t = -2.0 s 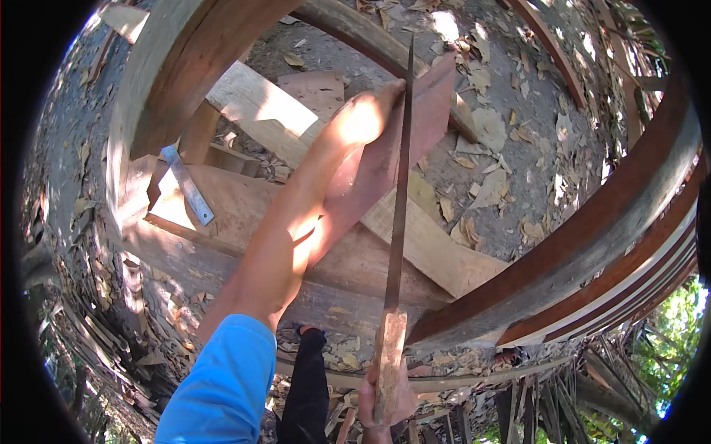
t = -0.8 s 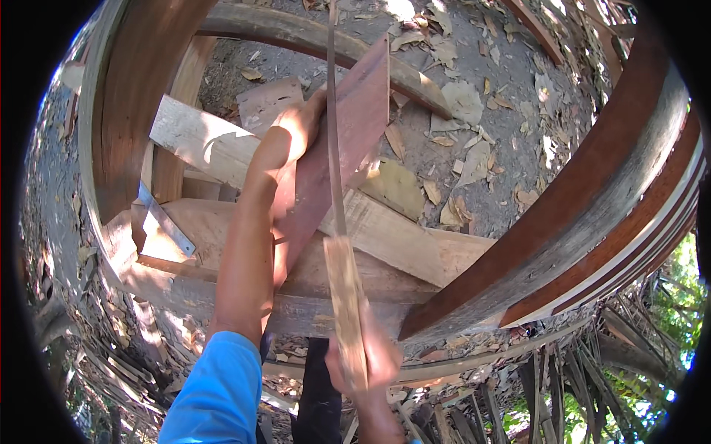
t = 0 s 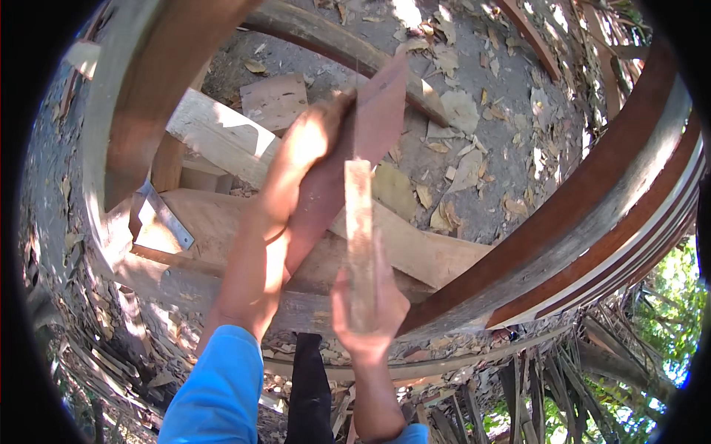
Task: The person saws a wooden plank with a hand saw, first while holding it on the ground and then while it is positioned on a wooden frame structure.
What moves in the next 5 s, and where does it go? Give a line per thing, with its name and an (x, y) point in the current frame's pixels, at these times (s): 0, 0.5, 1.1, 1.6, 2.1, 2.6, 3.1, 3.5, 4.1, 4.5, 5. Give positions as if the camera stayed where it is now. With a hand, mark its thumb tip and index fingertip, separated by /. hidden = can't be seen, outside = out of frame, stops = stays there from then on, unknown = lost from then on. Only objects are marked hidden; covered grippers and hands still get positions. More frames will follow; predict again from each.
hand saw with wooden handle: (357, 155) (366, 131) (369, 284) (366, 285) (371, 271) (363, 274) (364, 270) (359, 264) (344, 219) (346, 285) (335, 279)
reddish plank with pointed end: (322, 194) (298, 234) (297, 235) (304, 232) (304, 231) (302, 229) (301, 233) (300, 225) (290, 232) stops
left hand: (340, 106)/(348, 96) (304, 203)/(278, 195) (301, 191)/(276, 201) (306, 193)/(279, 205) (303, 195)/(280, 206) (303, 196)/(281, 207) (304, 197)/(282, 208) (293, 194)/(280, 194) (276, 194)/(267, 200) (290, 193)/(265, 204) (287, 196)/(261, 211)
right hand: (346, 287)/(376, 251) (350, 248)/(383, 215) (351, 369)/(376, 349) (350, 364)/(378, 342) (355, 353)/(375, 330) (350, 350)/(373, 327) (350, 348)/(371, 325) (343, 343)/(366, 323) (332, 318)/(354, 290) (337, 353)/(355, 330) (338, 341)/(364, 317)

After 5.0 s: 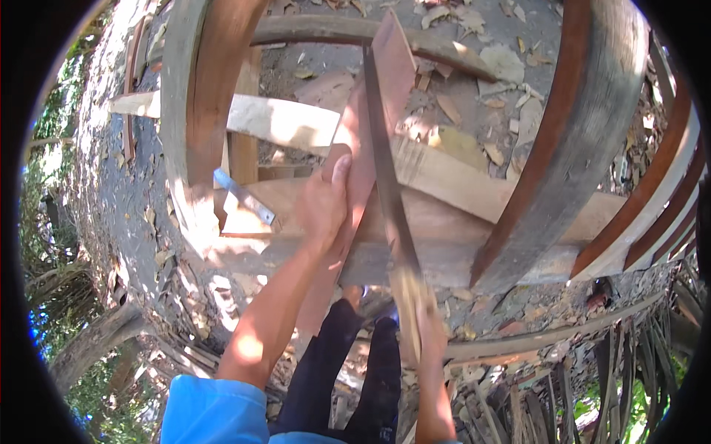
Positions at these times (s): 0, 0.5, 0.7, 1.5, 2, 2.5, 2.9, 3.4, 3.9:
hand saw with wooden handle: (393, 216) (384, 151) (387, 161) (389, 169) (392, 165) (390, 167) (366, 103) (381, 128) (386, 218)
reddish plank with pointed end: (353, 189) (350, 186) (350, 191) (348, 194) (348, 188) (351, 186) (351, 198) (332, 208) (334, 243)
left hand: (345, 158)/(330, 180) (340, 153)/(336, 176) (340, 151)/(332, 170) (338, 152)/(327, 169) (342, 153)/(320, 170) (339, 149)/(332, 168) (342, 151)/(332, 163) (337, 173)/(336, 171) (327, 231)/(321, 219)
right hand: (405, 282)/(423, 249) (392, 260)/(412, 225) (396, 269)/(416, 231) (404, 278)/(418, 249) (402, 261)/(415, 231) (407, 264)/(419, 233) (378, 191)/(394, 147) (363, 214)/(387, 184) (339, 291)/(367, 278)

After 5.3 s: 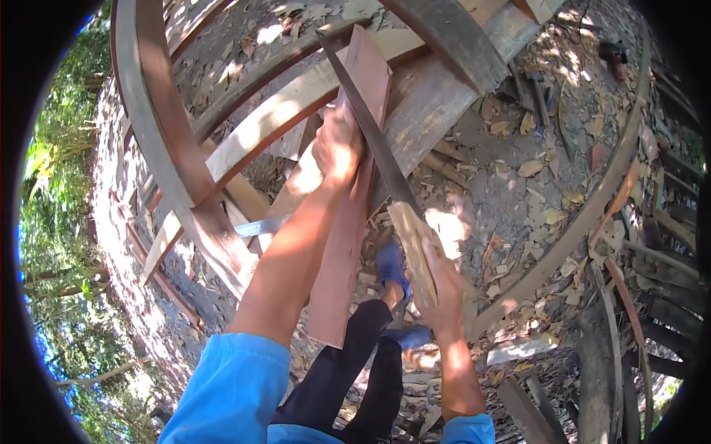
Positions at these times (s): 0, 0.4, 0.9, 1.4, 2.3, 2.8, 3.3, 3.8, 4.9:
hand saw with wooden handle: (391, 172) (400, 193) (389, 175) (395, 190) (379, 135) (392, 167) (389, 165) (393, 190) (416, 267)
left hand: (350, 105)/(340, 120) (350, 102)/(339, 115) (347, 112)/(338, 121) (349, 116)/(336, 114) (352, 128)/(355, 130) (368, 124)/(364, 131) (372, 114)/(363, 119) (369, 117)/(363, 115) (363, 101)/(349, 107)
right hand: (415, 271)/(425, 234) (432, 293)/(442, 257) (417, 266)/(425, 223) (411, 268)/(421, 231) (389, 232)/(405, 193) (405, 279)/(420, 245) (402, 278)/(417, 251) (411, 290)/(419, 265) (414, 323)/(430, 302)

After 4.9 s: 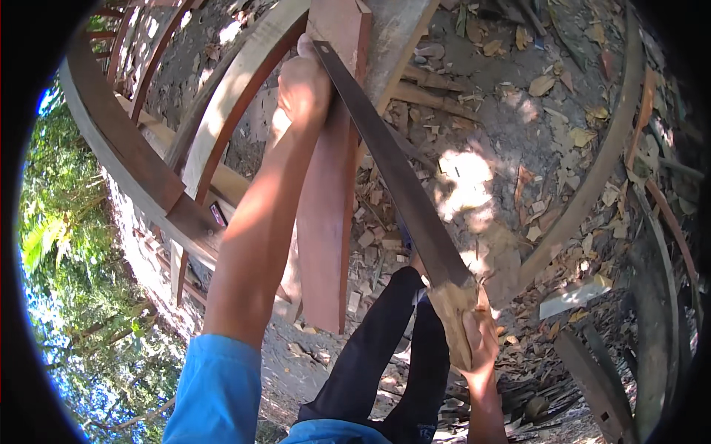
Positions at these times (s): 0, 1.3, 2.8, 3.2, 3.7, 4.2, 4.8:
hand saw with wooden handle: (420, 216) (383, 146) (381, 169) (324, 68) (336, 74) (354, 119) (395, 204)
reddish plank with pointed end: (336, 155) (339, 159) (340, 164) (340, 166) (344, 164) (341, 169) (341, 161)
left hand: (314, 49)/(307, 62) (327, 45)/(322, 64) (334, 62)/(324, 64) (341, 61)/(329, 61) (336, 69)/(338, 77) (344, 59)/(340, 67) (326, 63)/(321, 69)
right hand: (432, 291)/(446, 259) (421, 263)/(434, 228) (416, 309)/(427, 268) (376, 206)/(380, 141) (376, 227)/(381, 176) (392, 254)/(396, 203) (401, 284)/(418, 240)

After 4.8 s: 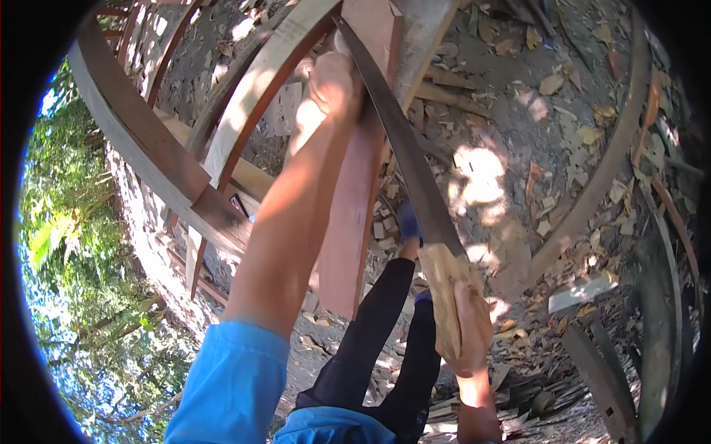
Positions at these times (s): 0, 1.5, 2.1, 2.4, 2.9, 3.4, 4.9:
hand saw with wooden handle: (423, 194) (386, 114) (381, 109) (403, 145) (356, 62) (355, 60) (396, 128)
left hand: (348, 61)/(343, 67) (355, 56)/(343, 64) (360, 63)/(353, 65) (355, 61)/(351, 67) (357, 49)/(353, 56) (350, 49)/(353, 56) (343, 41)/(341, 57)
right hand: (427, 269)/(445, 227) (429, 254)/(438, 211) (412, 224)/(422, 182) (442, 273)/(448, 236) (407, 184)/(409, 135) (407, 189)/(408, 143) (429, 233)/(437, 186)

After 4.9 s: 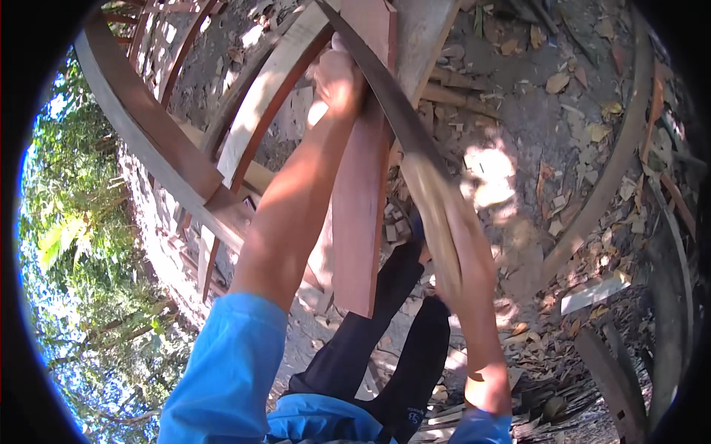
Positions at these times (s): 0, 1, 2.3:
hand saw with wooden handle: (404, 124) (428, 143) (386, 72)
left hand: (351, 45)/(350, 60) (356, 55)/(352, 74) (361, 74)/(355, 90)
right hand: (439, 227)/(445, 179) (450, 257)/(461, 207) (418, 195)/(429, 152)

